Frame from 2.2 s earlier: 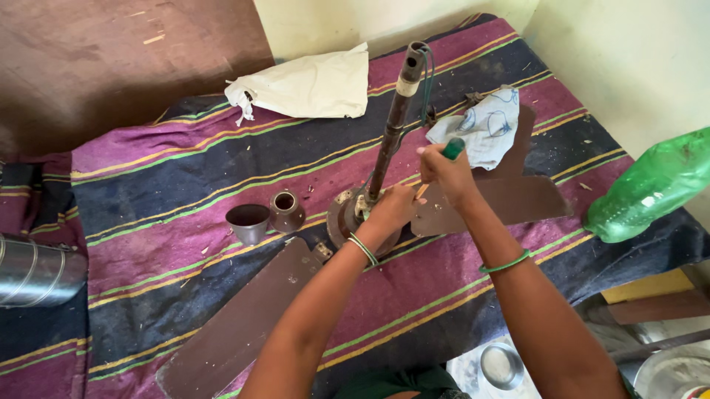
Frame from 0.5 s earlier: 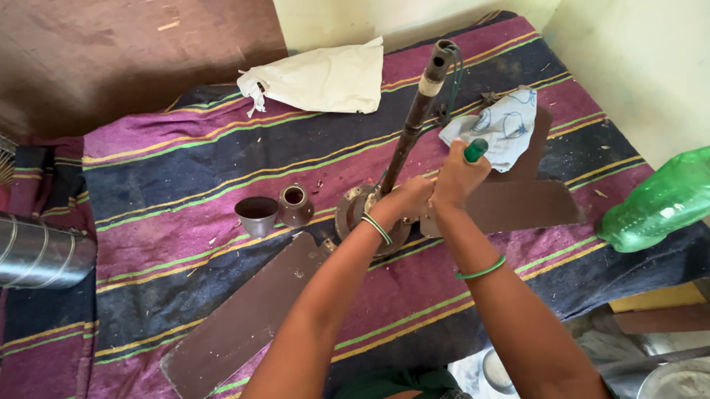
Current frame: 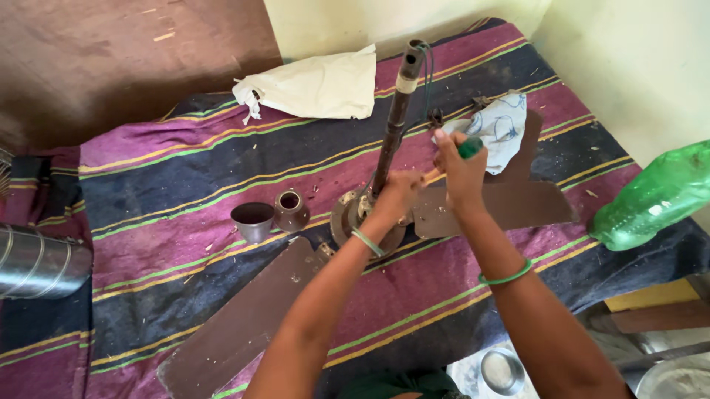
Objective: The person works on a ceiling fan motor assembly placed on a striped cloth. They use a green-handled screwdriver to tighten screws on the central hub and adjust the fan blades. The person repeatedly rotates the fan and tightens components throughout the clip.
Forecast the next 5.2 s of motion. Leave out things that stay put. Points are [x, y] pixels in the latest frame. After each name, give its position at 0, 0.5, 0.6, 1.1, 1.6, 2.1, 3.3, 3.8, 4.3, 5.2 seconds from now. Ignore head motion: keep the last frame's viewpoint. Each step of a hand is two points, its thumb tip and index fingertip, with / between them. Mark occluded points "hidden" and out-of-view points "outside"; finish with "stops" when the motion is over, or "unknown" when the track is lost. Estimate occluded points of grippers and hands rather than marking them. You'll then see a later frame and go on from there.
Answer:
green-handled screwdriver: [461, 153] [448, 147] [446, 142] [440, 146] [440, 148] [440, 148] [441, 148] [448, 147] [445, 151] [449, 154]
left hand: [423, 182]/[424, 180] [421, 190]/[416, 184] [422, 189]/[415, 184] [418, 184]/[409, 184] [419, 185]/[409, 183] [421, 186]/[411, 185] [416, 187]/[417, 187] [420, 186]/[416, 186] [423, 187]/[416, 184] [423, 191]/[420, 189]
right hand: [439, 132]/[447, 155] [430, 138]/[444, 143] [429, 136]/[445, 136] [425, 144]/[441, 136] [423, 147]/[439, 140] [423, 148]/[441, 145] [420, 140]/[444, 156] [426, 141]/[448, 154] [422, 151]/[439, 148] [430, 148]/[445, 154]

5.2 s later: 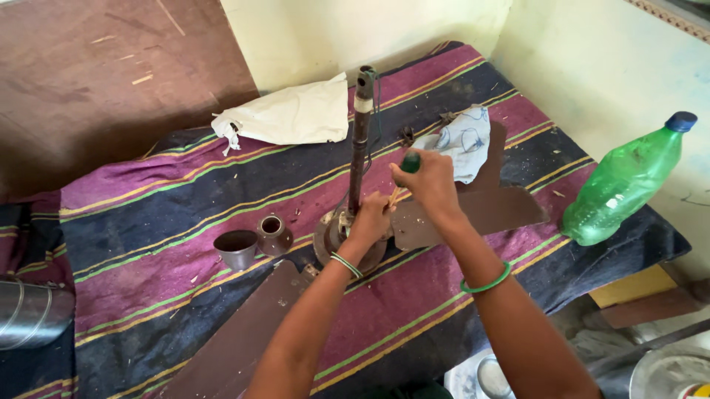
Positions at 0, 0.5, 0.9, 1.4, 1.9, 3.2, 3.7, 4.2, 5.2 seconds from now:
green-handled screwdriver: [407, 168] [409, 169] [410, 175] [403, 172] [391, 178] [394, 171] [396, 169] stops
right hand: [390, 164]/[404, 169] [393, 162]/[408, 164] [404, 176]/[404, 152] [399, 172]/[403, 158] [388, 180]/[391, 164] [385, 171]/[394, 156] [388, 167]/[397, 151] stops

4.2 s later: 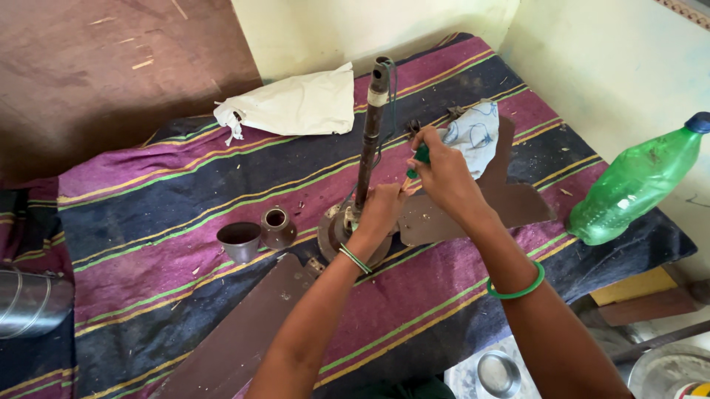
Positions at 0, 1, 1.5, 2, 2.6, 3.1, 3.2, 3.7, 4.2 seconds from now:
right hand: [409, 158]/[419, 143] [408, 156]/[417, 141] [408, 155]/[417, 141] [408, 156]/[418, 142] [409, 155]/[420, 141] [407, 162]/[416, 147] [406, 162]/[414, 147] [402, 149]/[421, 134] [397, 148]/[421, 138]

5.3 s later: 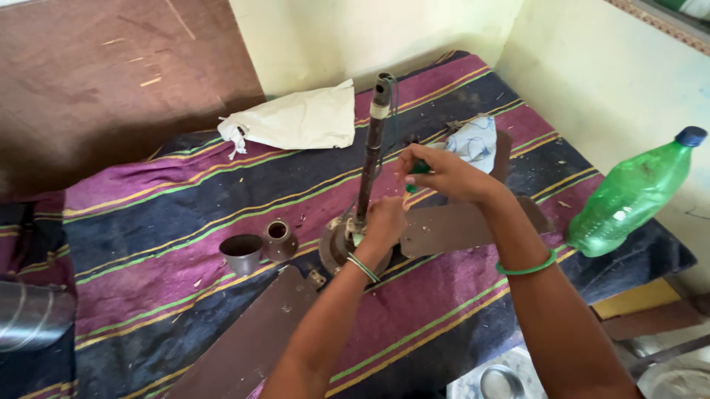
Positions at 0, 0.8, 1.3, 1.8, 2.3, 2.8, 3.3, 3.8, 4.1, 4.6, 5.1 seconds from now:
green-handled screwdriver: [415, 176] [415, 179] [414, 176] [411, 176] [417, 174] [420, 173] [438, 177] [422, 174] [418, 173] [414, 170] [412, 178]
right hand: [405, 179]/[406, 171] [405, 166]/[413, 159] [404, 169]/[415, 163] [397, 161]/[400, 169] [399, 167]/[408, 186] [406, 152]/[409, 178] [429, 153]/[423, 180] [413, 151]/[412, 175] [409, 150]/[407, 174] [400, 147]/[402, 175] [405, 148]/[408, 172]

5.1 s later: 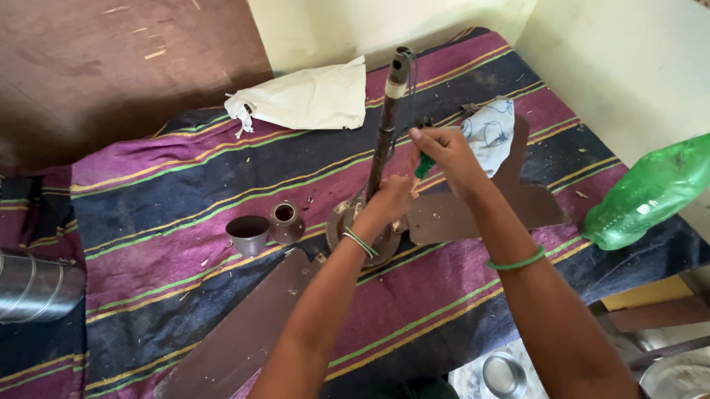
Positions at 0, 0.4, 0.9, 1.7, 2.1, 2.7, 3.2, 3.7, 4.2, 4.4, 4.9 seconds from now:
green-handled screwdriver: [424, 165] [427, 175] [442, 158] [429, 151] [436, 153] [442, 156] [438, 152] [437, 166] [433, 162] [436, 165] [434, 158]
right hand: [419, 133]/[420, 158] [432, 131]/[437, 161] [436, 130]/[425, 161] [415, 129]/[422, 154] [421, 129]/[425, 154] [429, 130]/[427, 156] [429, 125]/[429, 147] [424, 139]/[423, 169] [412, 155]/[427, 180] [416, 152]/[429, 177] [411, 140]/[419, 166]

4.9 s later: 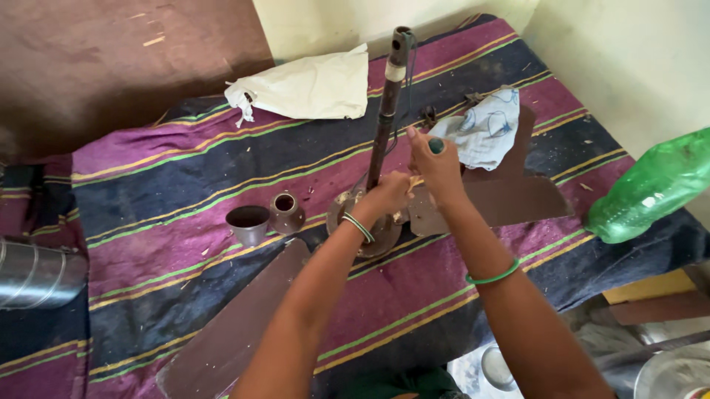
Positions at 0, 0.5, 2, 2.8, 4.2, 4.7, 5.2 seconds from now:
green-handled screwdriver: [433, 151] [454, 152] [436, 144] [451, 146] [435, 139] [448, 145] [433, 148]
right hand: [410, 131]/[417, 158] [439, 127]/[436, 152] [416, 134]/[423, 139] [435, 129]/[433, 153] [421, 123]/[420, 147] [437, 123]/[429, 146] [408, 141]/[421, 165]

